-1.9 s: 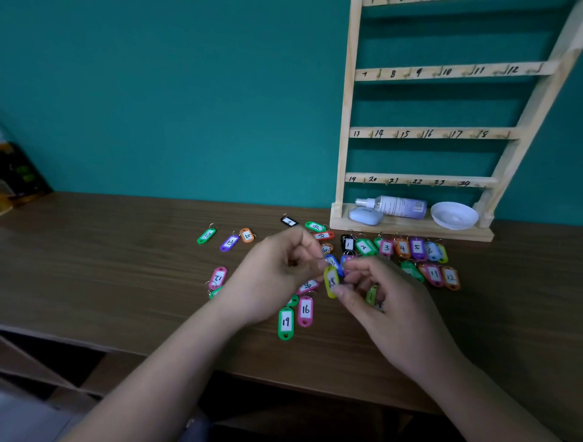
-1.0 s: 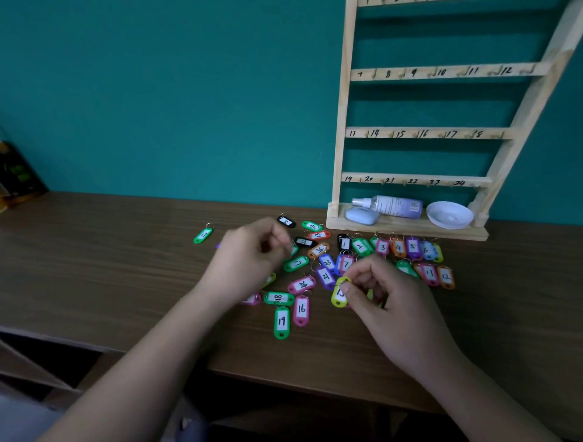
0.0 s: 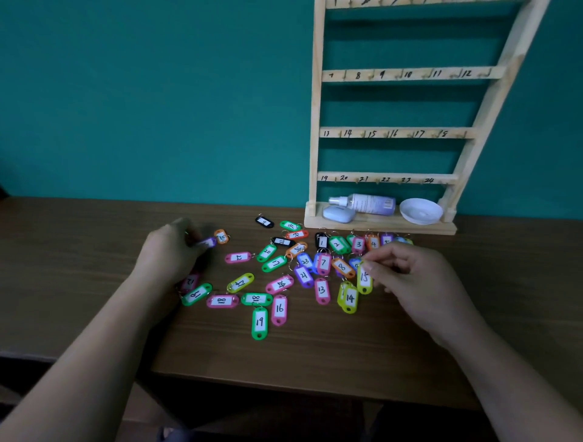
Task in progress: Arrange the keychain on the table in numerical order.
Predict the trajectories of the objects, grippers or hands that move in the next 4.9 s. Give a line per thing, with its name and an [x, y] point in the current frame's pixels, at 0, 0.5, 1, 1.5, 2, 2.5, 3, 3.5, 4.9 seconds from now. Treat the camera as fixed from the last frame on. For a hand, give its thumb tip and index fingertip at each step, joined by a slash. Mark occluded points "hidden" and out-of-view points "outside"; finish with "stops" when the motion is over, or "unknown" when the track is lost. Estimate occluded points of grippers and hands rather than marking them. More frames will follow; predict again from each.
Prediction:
yellow key tag 15: [364, 278] [376, 293] [370, 297] stops
purple key tag 13: [208, 242] [247, 243] [306, 269] [337, 272] [345, 280] [329, 290] [321, 292] stops
orange key tag 21: [220, 236] [220, 236] [220, 236] [220, 236] [220, 236] [220, 236] [222, 237] [223, 238] [335, 260]
left hand: [209, 243]/[196, 242] [248, 241]/[245, 239] [299, 253]/[294, 254] [325, 268]/[320, 266] [332, 284]/[327, 292] [320, 280]/[311, 291] [270, 242]/[270, 248] [213, 241]/[233, 228] [325, 264]/[324, 260]
right hand: [365, 264]/[363, 261] [372, 279]/[379, 277] [366, 272]/[369, 277] [340, 280]/[340, 283] [346, 271]/[352, 269] [327, 272]/[334, 275] [326, 268]/[330, 274] [322, 279]/[322, 282] [333, 260]/[335, 257]

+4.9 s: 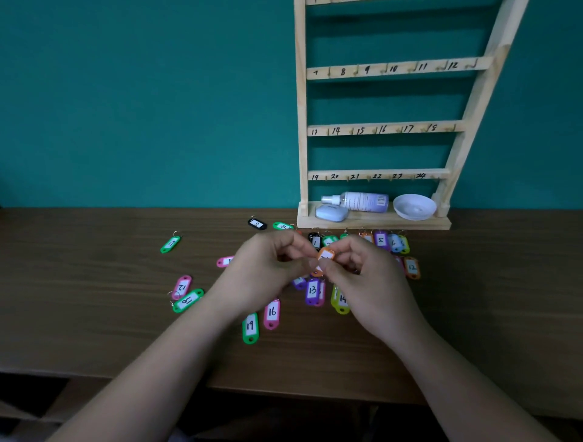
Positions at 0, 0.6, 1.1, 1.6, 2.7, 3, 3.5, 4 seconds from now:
orange key tag 21: [323, 261] [341, 257] [343, 257] [344, 256] [390, 267] [388, 269] [395, 267] [342, 278]
green key tag 16: [283, 226] [283, 226] [287, 225] [279, 222] [353, 274] [361, 288] [386, 305] [386, 305]
left hand: [315, 265]/[313, 260] [277, 223]/[285, 217] [284, 225]/[279, 220] [277, 219]/[273, 219] [344, 269]/[356, 255] [353, 278]/[366, 269] [368, 280]/[373, 273] [339, 265]/[339, 262]
right hand: [323, 260]/[325, 257] [336, 255]/[338, 252] [338, 255]/[340, 249] [344, 250]/[342, 246] [389, 254]/[388, 254] [387, 256]/[386, 254] [395, 254]/[393, 254] [361, 266]/[358, 269]

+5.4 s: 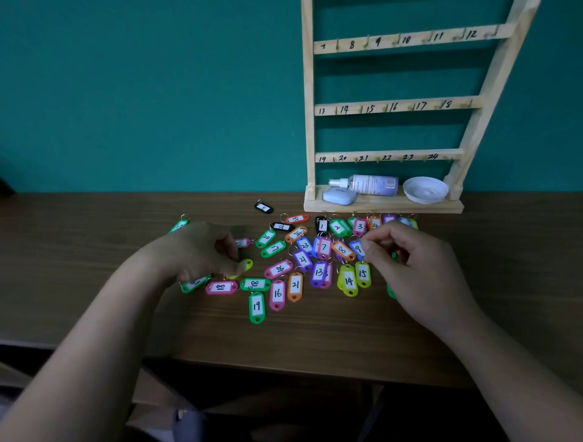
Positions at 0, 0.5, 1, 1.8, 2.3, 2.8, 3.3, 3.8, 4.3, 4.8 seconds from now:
yellow key tag 15: hidden [254, 244] [321, 267] [371, 246] [374, 269] [367, 275] [371, 281] stops
green key tag 17: [273, 249] [273, 249] [273, 249] [273, 249] [273, 249] [273, 249] [276, 247] [297, 243] [364, 267] [413, 274]
right hand: [366, 246]/[362, 247] [364, 246]/[359, 247] [336, 264]/[330, 262] [376, 244]/[375, 233] [375, 264]/[375, 254] [369, 260]/[370, 253] [373, 246]/[371, 247] [403, 231]/[401, 229] [369, 267]/[369, 258] [410, 260]/[412, 259]

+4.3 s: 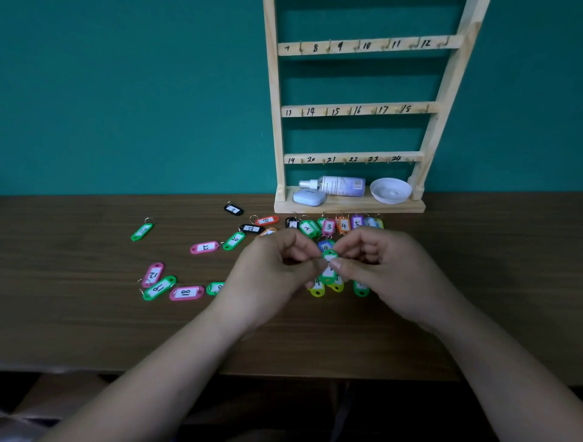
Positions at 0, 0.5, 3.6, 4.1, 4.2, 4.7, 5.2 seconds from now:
green key tag 17: [329, 267] [377, 272] [372, 287] stops
pink key tag 12: [152, 274] [152, 274] [201, 257] [276, 250] [289, 251] [315, 259] [383, 242]
left hand: [324, 263]/[317, 261] [299, 271]/[293, 273] [194, 260]/[195, 254] [268, 257]/[264, 260] [282, 258]/[278, 263] [310, 272]/[306, 276] [269, 262]/[266, 263]
right hand: [334, 267]/[335, 258] [375, 259]/[377, 257] [345, 252]/[344, 256] [319, 261]/[322, 258] [314, 259]/[319, 252] [322, 264]/[322, 254] [385, 236]/[387, 229]

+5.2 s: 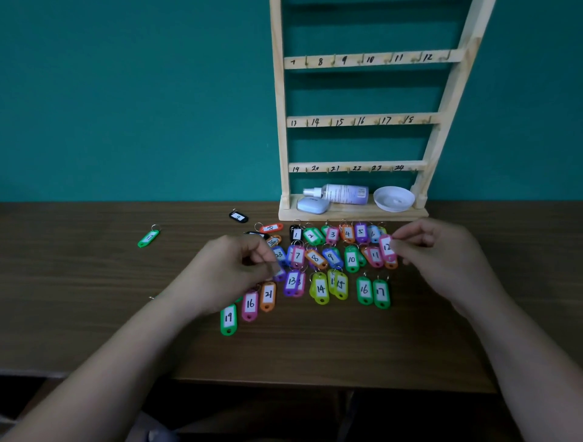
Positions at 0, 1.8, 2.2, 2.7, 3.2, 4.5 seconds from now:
green key tag 19: hidden [173, 282] [218, 291] [240, 296] [253, 292] [297, 277]
green key tag 18: [230, 295] [230, 295] [230, 295] [230, 295] [229, 295] [269, 297]
left hand: [275, 269]/[272, 270] [171, 287]/[177, 277] [231, 288]/[230, 273] [249, 259]/[245, 272] [216, 299]/[223, 286] [272, 283]/[274, 277]
right hand: [390, 244]/[392, 237] [265, 293]/[262, 291] [249, 293]/[246, 283] [258, 290]/[258, 275] [267, 285]/[265, 271] [305, 273]/[304, 263]

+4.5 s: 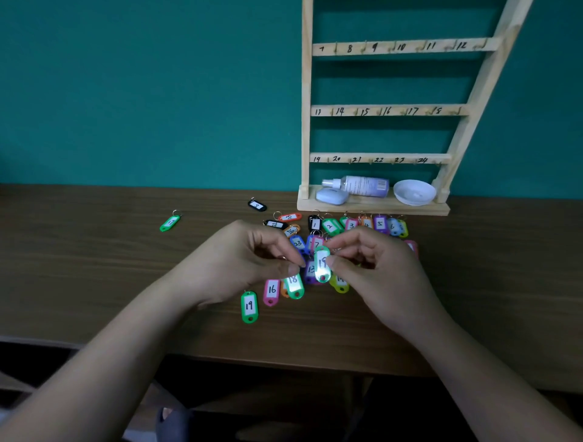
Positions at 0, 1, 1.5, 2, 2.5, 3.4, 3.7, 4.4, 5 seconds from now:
green key tag 19: [322, 264] [317, 303] stops
green key tag 18: [293, 283] [313, 282] [375, 269] [424, 273] [422, 283] stops
green key tag 19: [250, 307] [250, 307] [250, 307] [250, 307] [250, 307] [244, 306] [255, 304] [311, 286] [317, 295]
left hand: [297, 270]/[299, 264] [314, 269]/[310, 261] [316, 265]/[315, 258] [303, 262]/[302, 257] [279, 258]/[281, 255] [247, 295]/[249, 289] [265, 287]/[263, 282] [286, 266]/[286, 261] [275, 278]/[278, 269]
right hand: [329, 261]/[328, 251] [321, 270]/[319, 272] [372, 261]/[375, 255] [421, 263]/[425, 259] [408, 251]/[412, 256] [306, 291]/[306, 291] [300, 297]/[299, 292] [317, 281]/[315, 268] [320, 283]/[322, 277]

